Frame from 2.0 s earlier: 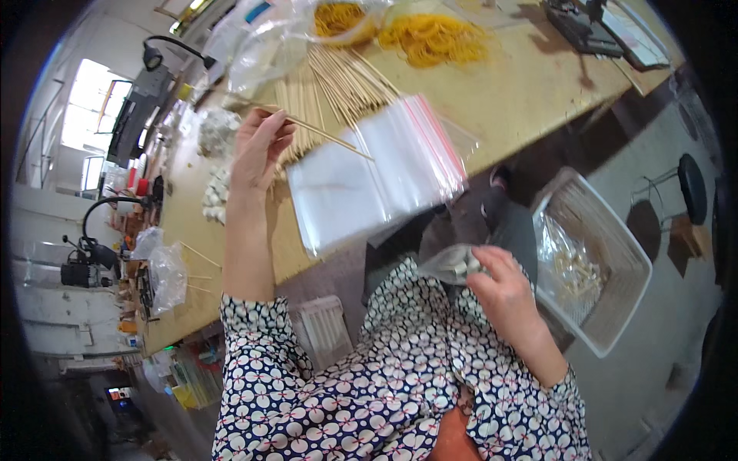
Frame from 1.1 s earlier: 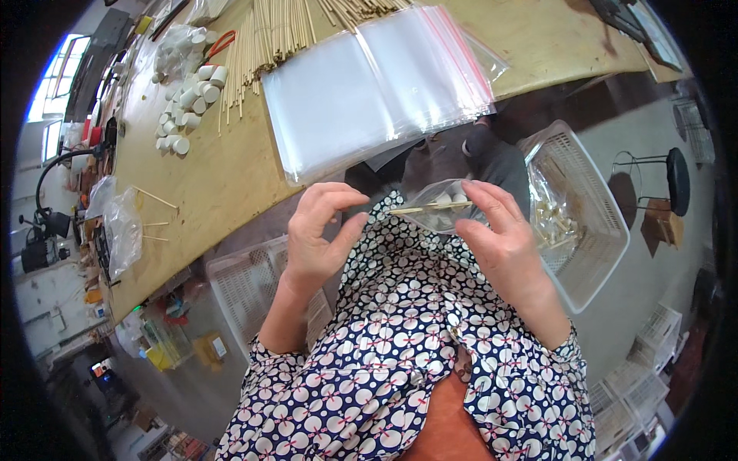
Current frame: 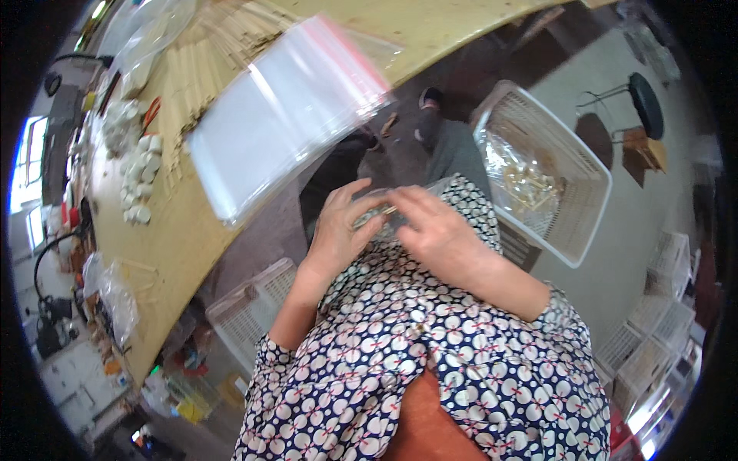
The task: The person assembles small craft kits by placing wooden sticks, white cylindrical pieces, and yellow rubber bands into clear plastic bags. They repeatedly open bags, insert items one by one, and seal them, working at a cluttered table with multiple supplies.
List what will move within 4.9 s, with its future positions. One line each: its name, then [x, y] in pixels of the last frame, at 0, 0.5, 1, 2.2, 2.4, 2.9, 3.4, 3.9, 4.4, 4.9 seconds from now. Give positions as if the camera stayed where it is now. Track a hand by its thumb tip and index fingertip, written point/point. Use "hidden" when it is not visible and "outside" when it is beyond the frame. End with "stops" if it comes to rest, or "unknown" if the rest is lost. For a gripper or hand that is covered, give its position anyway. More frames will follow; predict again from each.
clear zip bag with kit parts: [392, 210] [393, 209] [408, 199] [401, 196] [388, 187] [389, 187] [390, 186] [391, 186] [383, 187] [374, 186]
pair of thin wooden sticks: [390, 210] [382, 213] [395, 201] [389, 199] [378, 190] hidden hidden hidden hidden [358, 183]
large clear plastic bag of sticks: [148, 35] [148, 35] [148, 35] [148, 35] [148, 35] [134, 66] [133, 74] [137, 81] [137, 81] [133, 72]
left hand: [381, 219]/[381, 198] [306, 167]/[304, 162] [256, 19]/[264, 10] [177, 31]/[178, 27] [170, 42]/[168, 40] [143, 92]/[142, 94] [143, 98]/[138, 104] [143, 101]/[139, 98] [153, 90]/[146, 88] [147, 90]/[141, 87]
right hand: [409, 244]/[411, 231] [429, 225]/[428, 218] [445, 218]/[443, 209] [436, 210]/[432, 202] [422, 202]/[420, 193] [417, 197]/[404, 183] [412, 200]/[401, 189] [415, 205]/[406, 194] [411, 204]/[403, 193] [408, 210]/[406, 200]

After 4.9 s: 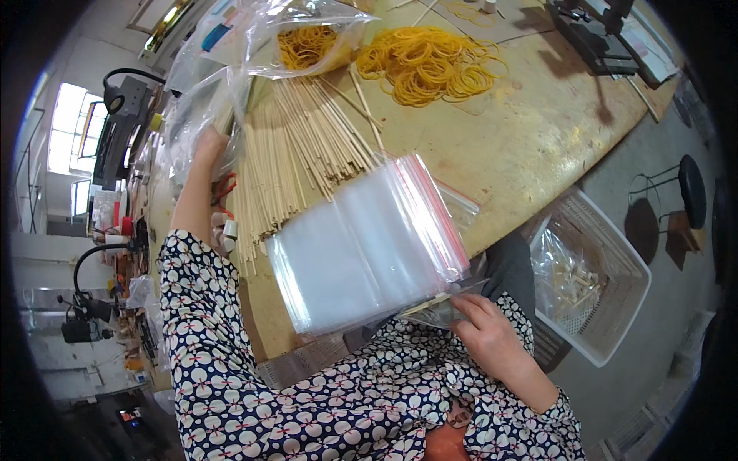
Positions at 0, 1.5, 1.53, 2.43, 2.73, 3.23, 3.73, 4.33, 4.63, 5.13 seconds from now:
clear zip bag with kit parts: [438, 310] [452, 330] [452, 331] [466, 329] [465, 329] [477, 322] [454, 342] [448, 338] [475, 329] [488, 321]
pair of thin wooden sticks: [424, 305] [444, 332] [445, 332] [456, 330] [457, 330] [466, 319] hidden hidden hidden hidden
bundle of thick wooden sticks: [224, 119] [349, 97] [355, 99] [401, 115] stops
thick wooden stick: hidden hidden hidden hidden [348, 149] [410, 309] [442, 336] [442, 334] [471, 331] [481, 320]
left hand: [221, 140]/[215, 134] [358, 94]/[360, 97] [356, 94]/[359, 96] [376, 125]/[369, 144] [370, 123]/[369, 137] [300, 306]/[299, 300] [435, 347]/[437, 340] [418, 340]/[414, 338] [444, 329]/[443, 324] [447, 94]/[451, 76]
right hand: [462, 336]/[463, 327] [479, 348]/[477, 343] [479, 348]/[478, 342] [490, 349]/[490, 343] [492, 348]/[491, 342] [500, 343]/[499, 338] [470, 370]/[467, 360] [476, 360]/[473, 353] [496, 352]/[497, 344] [502, 345]/[505, 340]

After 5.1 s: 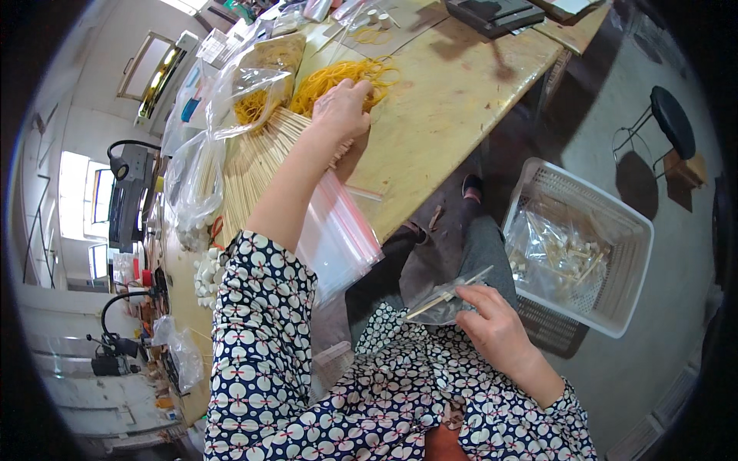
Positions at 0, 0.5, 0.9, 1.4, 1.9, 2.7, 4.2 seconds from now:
clear zip bag with kit parts: [442, 303] [435, 302] [431, 303] [432, 303] [431, 304] [428, 307] [422, 319]
small bunch of yellow rubber bands: [360, 92] [352, 111] [354, 130] [335, 124] [343, 134] [330, 134] [381, 313]
left hand: [362, 113]/[364, 96] [339, 104]/[342, 106] [336, 121]/[337, 120] [318, 114]/[324, 115] [334, 125]/[341, 126] [317, 119]/[325, 123] [382, 317]/[398, 313]
right hand: [464, 325]/[464, 319] [463, 321]/[463, 315] [459, 324]/[459, 319] [459, 324]/[459, 317] [456, 325]/[457, 319] [452, 326]/[453, 321] [437, 336]/[437, 332]

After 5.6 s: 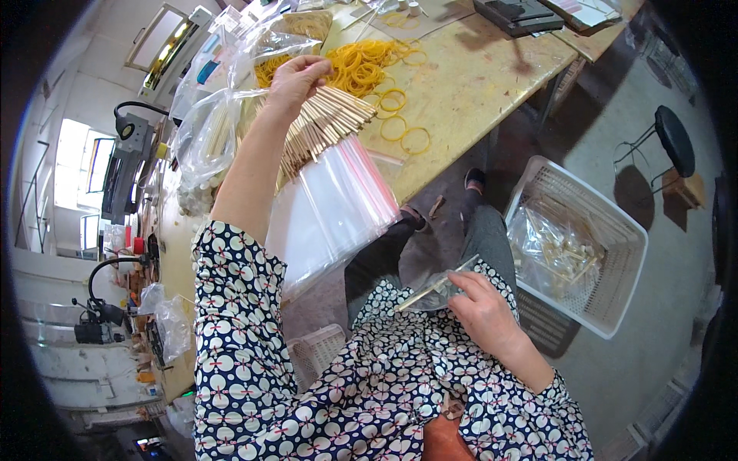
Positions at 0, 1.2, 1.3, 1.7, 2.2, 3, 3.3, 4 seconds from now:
clear zip bag with kit parts: [431, 294] [441, 284] [434, 291] [427, 295] [452, 287] [538, 244] [539, 254] [539, 254]
clear zip bag: hidden hidden hidden hidden hidden [324, 221] [333, 214] [369, 264]
left hand: [328, 61]/[327, 62] [378, 300]/[380, 292] [373, 302]/[377, 298] [361, 300]/[367, 296] [401, 299]/[396, 297] [362, 251]/[347, 246] [346, 208]/[332, 208] [369, 280]/[359, 281]
right hand: [459, 307]/[461, 303] [431, 303]/[424, 294] [438, 296]/[433, 289] [439, 285]/[434, 283] [440, 282]/[438, 277] [572, 236]/[567, 232] [553, 252]/[555, 239] [426, 266]/[410, 270]

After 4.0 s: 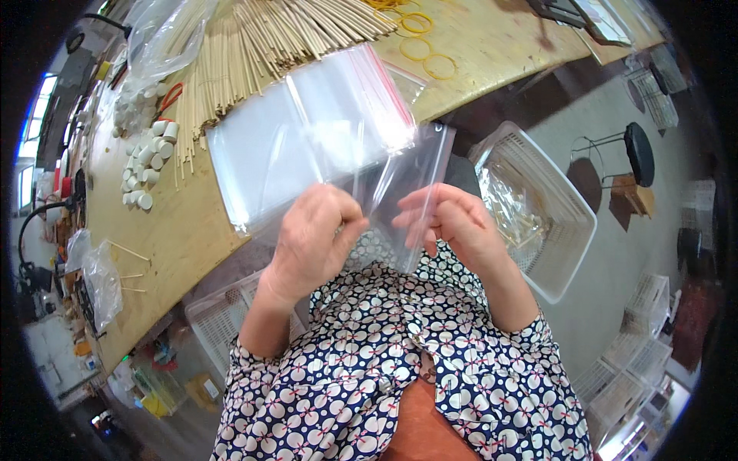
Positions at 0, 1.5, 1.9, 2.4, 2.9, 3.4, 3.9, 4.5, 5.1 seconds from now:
clear zip bag: [363, 194] [408, 213] [346, 242] [338, 241] [330, 230] [371, 233] [374, 227] [374, 223] [393, 221]
handful of white cylindrical pieces: hidden hidden [126, 210] [139, 200] [217, 213] [378, 237] [377, 225] [380, 217] [407, 215]
short thin wooden stick: hidden hidden hidden hidden hidden hidden [175, 130] [350, 218] [379, 223]
left hand: [356, 215]/[347, 215] [381, 248]/[378, 246] [305, 245]/[298, 231] [156, 191]/[136, 192] [325, 250]/[322, 233] [188, 104]/[180, 112] [149, 119]/[151, 117] [369, 226]/[369, 209] [248, 33]/[238, 50]
right hand: [431, 203]/[404, 207] [417, 236]/[418, 219] [403, 231]/[392, 221] [388, 244]/[371, 238] [364, 254]/[355, 246] [409, 253]/[404, 246] [413, 246]/[406, 238] [406, 246]/[401, 236] [427, 244]/[422, 233]

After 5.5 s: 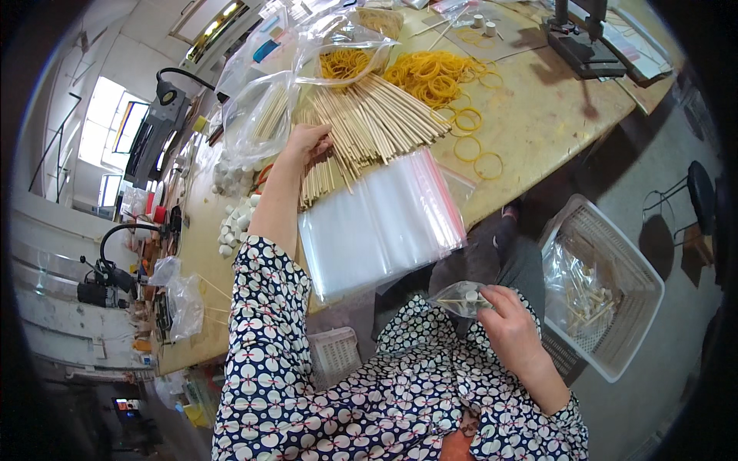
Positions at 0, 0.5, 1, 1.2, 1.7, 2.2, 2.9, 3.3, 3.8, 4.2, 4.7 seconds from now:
clear zip bag: [461, 300] [461, 301] [448, 302] [453, 307] [456, 312] [464, 311] [458, 309] [470, 308] [480, 298] [490, 291] [487, 291]
handful of white cylindrical pieces: [472, 297] [469, 303] [448, 303] [457, 310] hidden hidden hidden hidden hidden hidden hidden
pair of thin wooden sticks: [337, 156] [302, 163] [441, 304] [447, 309] [450, 309] [450, 308] [451, 307] [461, 305] [474, 295] [485, 286] [483, 288]
thick wooden stick: hidden hidden hidden hidden hidden hidden hidden hidden hidden [398, 124] [317, 126]
left hand: [330, 125]/[330, 134] [311, 165]/[312, 160] [435, 302]/[423, 272] [382, 295]/[382, 277] [437, 328]/[438, 322] [434, 323]/[430, 325] [404, 318]/[414, 306] [438, 311]/[442, 302] [418, 85]/[422, 81] [387, 119]/[399, 115] [319, 129]/[267, 90]
right hand: [488, 323]/[485, 314] [488, 324]/[486, 317] [479, 326]/[477, 318] [482, 330]/[481, 322] [462, 342]/[465, 331] [452, 343]/[452, 328] [484, 333]/[487, 325] [492, 330]/[493, 323] [502, 323]/[504, 315] [510, 317]/[512, 308] [514, 316]/[514, 310]

